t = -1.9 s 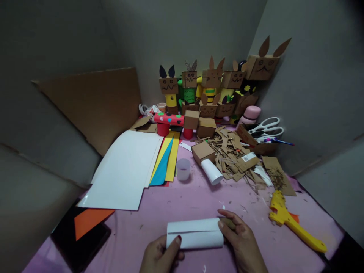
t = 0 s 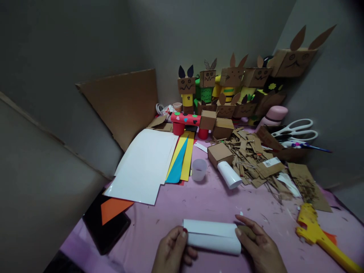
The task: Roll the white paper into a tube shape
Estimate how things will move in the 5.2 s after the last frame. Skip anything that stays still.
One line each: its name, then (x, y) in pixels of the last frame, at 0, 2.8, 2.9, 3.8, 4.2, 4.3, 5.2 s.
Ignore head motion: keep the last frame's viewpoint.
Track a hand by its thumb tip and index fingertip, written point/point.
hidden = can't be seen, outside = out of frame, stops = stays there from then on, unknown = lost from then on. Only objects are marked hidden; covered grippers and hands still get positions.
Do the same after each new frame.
white paper tube: (212, 237) (216, 230) (219, 234) (223, 245) (225, 245) (225, 245) (220, 228)
right hand: (236, 226)/(235, 217) (240, 236)/(237, 244) (236, 240)/(234, 247) (231, 240)/(225, 245) (232, 236)/(225, 243) (231, 234)/(227, 245) (244, 215)/(241, 219)

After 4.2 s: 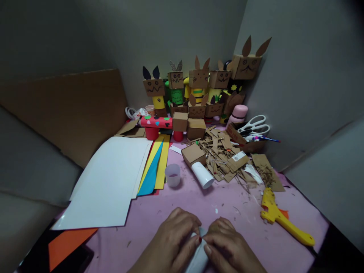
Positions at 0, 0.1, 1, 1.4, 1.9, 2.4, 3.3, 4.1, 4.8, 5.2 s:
white paper tube: (197, 259) (197, 259) (196, 238) (191, 239) (188, 240) (187, 240) (188, 239) (184, 236) (187, 237) (187, 238)
left hand: (200, 237)/(202, 244) (200, 237)/(203, 242) (159, 246)/(166, 258) (167, 245)/(165, 267) (166, 241)/(160, 263) (165, 242)/(159, 261) (171, 239)/(162, 257) (175, 236)/(163, 230) (178, 240)/(168, 234) (178, 241)/(170, 235)
right hand: (204, 246)/(200, 254) (203, 244)/(201, 255) (217, 217)/(215, 221) (214, 221)/(210, 226) (212, 226)/(209, 234) (211, 226)/(211, 239) (213, 226)/(210, 235) (211, 234)/(208, 245) (198, 239)/(197, 233) (200, 237)/(196, 234)

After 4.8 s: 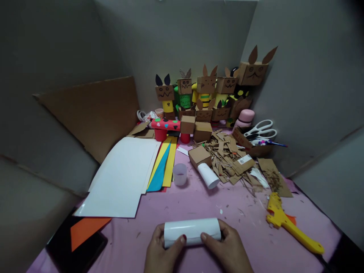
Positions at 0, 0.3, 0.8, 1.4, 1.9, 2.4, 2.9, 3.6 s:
white paper tube: (192, 232) (193, 232) (194, 234) (192, 234) (188, 232) (188, 232) (190, 235) (197, 244)
right hand: (203, 235)/(202, 229) (205, 233)/(201, 230) (210, 233)/(203, 226) (202, 242)/(200, 232) (205, 232)/(202, 233) (214, 227)/(206, 235) (214, 224)/(206, 228) (215, 225)/(216, 237)

